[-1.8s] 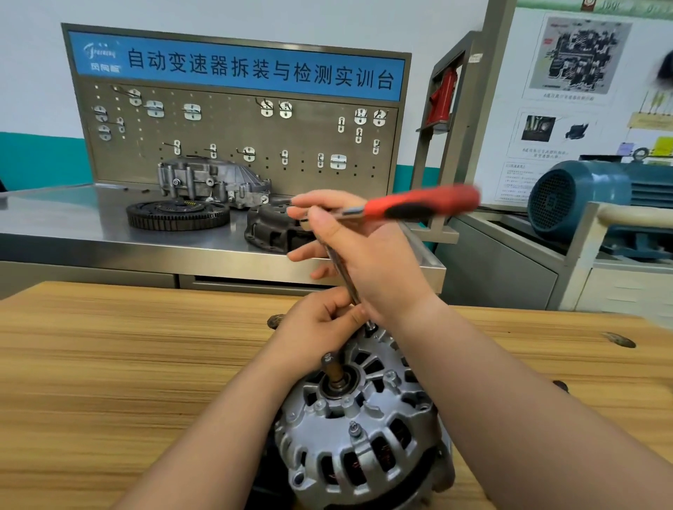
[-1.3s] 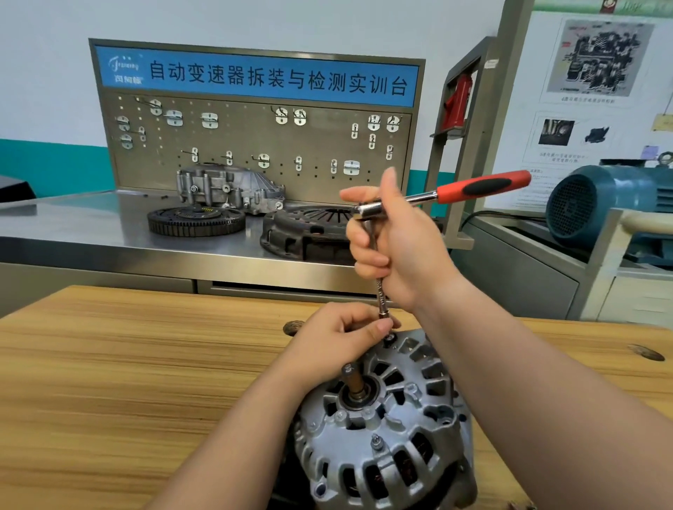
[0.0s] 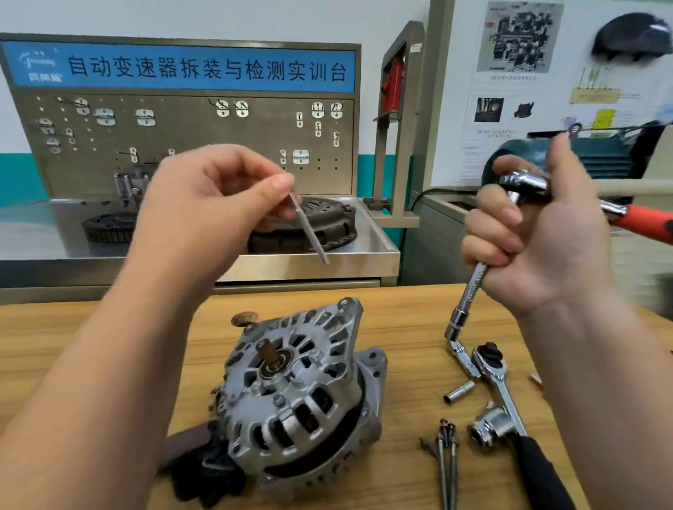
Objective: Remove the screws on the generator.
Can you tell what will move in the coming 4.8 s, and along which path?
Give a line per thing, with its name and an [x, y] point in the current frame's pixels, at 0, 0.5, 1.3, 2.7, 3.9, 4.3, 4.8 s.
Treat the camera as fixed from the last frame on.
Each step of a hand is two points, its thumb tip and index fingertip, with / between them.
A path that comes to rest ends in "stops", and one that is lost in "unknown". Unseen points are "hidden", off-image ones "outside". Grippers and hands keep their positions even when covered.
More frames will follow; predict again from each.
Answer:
red-handled ratchet wrench with extension: [610, 210] [618, 323] [594, 264] [191, 239] [321, 217] [401, 240] [411, 261]
silver alternator: [300, 391] [300, 391] [300, 391] [300, 391] [356, 405] [356, 395] [358, 402]
long steel screw: [309, 229] [452, 475] outside hidden hidden hidden hidden
left hand: [309, 190]/[312, 196] [480, 426]/[462, 431] [170, 318]/[189, 315] [224, 389]/[234, 361] [283, 406]/[284, 351] [294, 402]/[298, 352] [290, 408]/[299, 352]
right hand: [560, 140]/[507, 172] [556, 274]/[513, 302] [532, 227]/[494, 261] [157, 252]/[148, 279] [299, 203]/[279, 223] [374, 214]/[350, 237] [389, 229]/[365, 250]

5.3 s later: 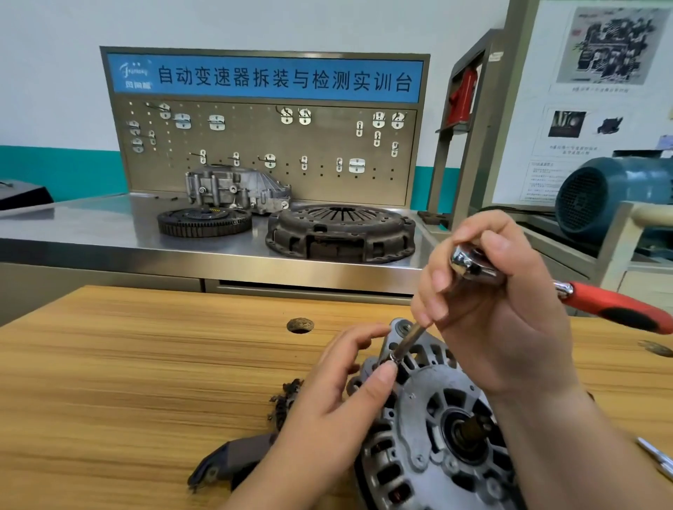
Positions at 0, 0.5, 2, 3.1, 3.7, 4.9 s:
red-handled ratchet wrench with extension: [557, 288] [524, 278] [413, 218] [403, 231] [392, 234] [443, 217]
silver alternator: [442, 431] [438, 437] [461, 440] [452, 427] [450, 425] [444, 431]
left hand: [397, 366]/[408, 326] [423, 349]/[450, 359] [423, 348]/[448, 367] [423, 347]/[452, 353] [443, 343]/[453, 359] [442, 337]/[445, 364]
right hand: [469, 240]/[454, 248] [486, 215]/[460, 268] [433, 240]/[429, 267] [413, 254]/[379, 242] [410, 248]/[387, 249] [441, 233]/[425, 256]

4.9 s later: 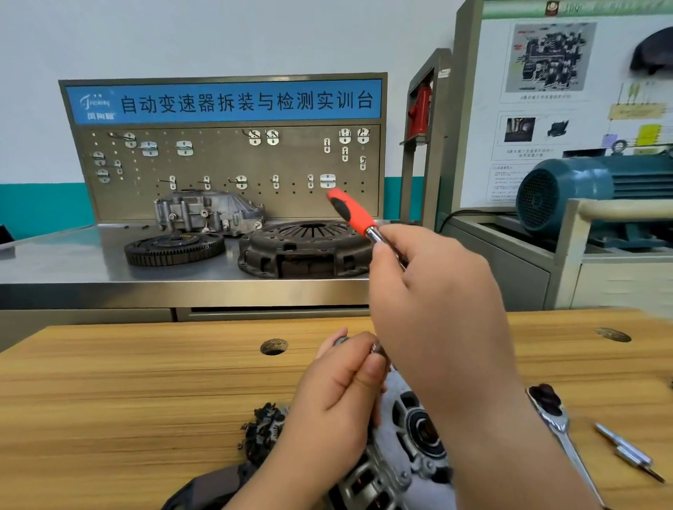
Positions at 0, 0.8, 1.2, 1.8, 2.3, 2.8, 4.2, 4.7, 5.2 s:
red-handled ratchet wrench with extension: [376, 236] [329, 249] [368, 236] [338, 242] [373, 236] [350, 246] [370, 258] [380, 232] [357, 237]
silver alternator: [400, 442] [408, 437] [404, 443] [407, 442] [411, 452] [409, 452] [411, 451] [412, 451] [408, 447]
left hand: [384, 350]/[394, 375] [383, 347]/[414, 358] [380, 356]/[409, 371] [363, 339]/[400, 378] [378, 350]/[395, 385] [378, 348]/[401, 369] [388, 344]/[407, 358] [387, 346]/[396, 371] [359, 332]/[400, 350]
right hand: [375, 250]/[364, 273] [351, 269]/[319, 254] [367, 249]/[344, 256] [359, 259]/[331, 253] [372, 249]/[379, 274] [349, 254]/[340, 269] [330, 284]/[327, 282] [380, 244]/[387, 258] [328, 252]/[346, 262]

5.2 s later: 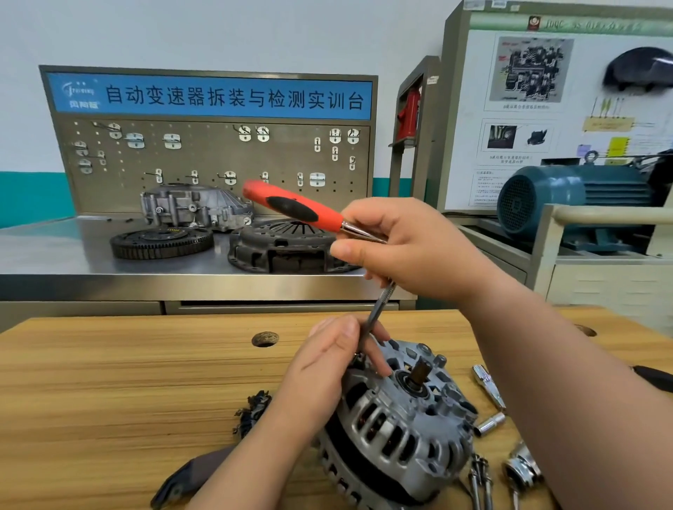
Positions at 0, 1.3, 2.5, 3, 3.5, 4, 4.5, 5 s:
red-handled ratchet wrench with extension: [354, 230] [363, 230] [377, 227] [349, 228] [353, 233] [364, 226] [379, 227] [354, 245]
silver alternator: [397, 421] [392, 413] [395, 422] [395, 425] [392, 425] stops
left hand: [354, 319]/[391, 335] [389, 366]/[377, 300] [381, 366]/[387, 367] [370, 355]/[378, 380] [359, 350]/[390, 357] [363, 354]/[378, 376] [363, 358]/[375, 381] [369, 363]/[379, 386]
right hand: [328, 244]/[344, 253] [357, 234]/[334, 224] [389, 232]/[369, 213] [370, 239]/[347, 221] [365, 246]/[340, 221] [376, 234]/[360, 208] [375, 238]/[366, 211] [361, 252]/[340, 227]

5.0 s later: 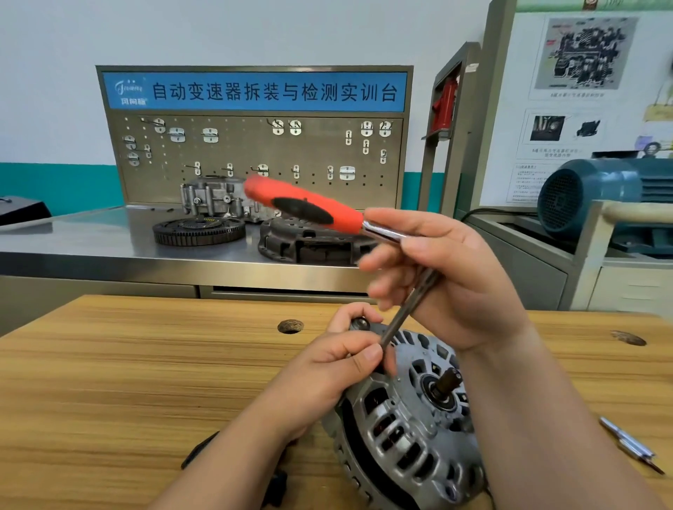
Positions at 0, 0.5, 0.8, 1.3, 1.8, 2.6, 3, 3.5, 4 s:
red-handled ratchet wrench with extension: [379, 231] [375, 227] [383, 218] [392, 215] [370, 217] [366, 218] [371, 218] [406, 215] [381, 248]
left hand: [390, 352]/[399, 376] [390, 347]/[409, 374] [388, 349]/[391, 378] [381, 341]/[393, 376] [388, 350]/[394, 375] stops
right hand: [386, 239]/[364, 213] [402, 253]/[392, 242] [396, 237]/[370, 208] [365, 214]/[392, 249] [377, 225]/[362, 244] [381, 236]/[359, 211] [382, 242]/[356, 211] [409, 229]/[381, 233] [376, 245]/[343, 217]

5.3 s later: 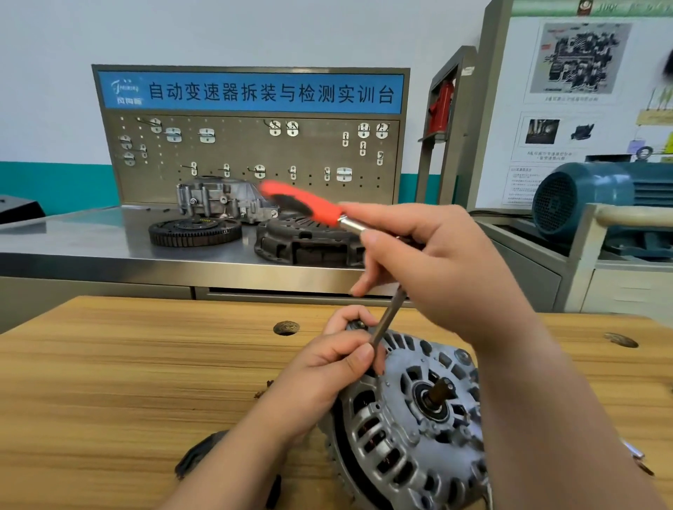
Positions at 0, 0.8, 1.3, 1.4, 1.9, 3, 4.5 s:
red-handled ratchet wrench with extension: [351, 224] [400, 221] [364, 222] [404, 223] [378, 219] [398, 218] [360, 224]
right hand: [375, 241]/[339, 229] [404, 237]/[380, 241] [399, 237]/[368, 219] [413, 230]/[380, 233] [399, 235]/[367, 227] [406, 233]/[376, 231] [385, 245]/[364, 212]

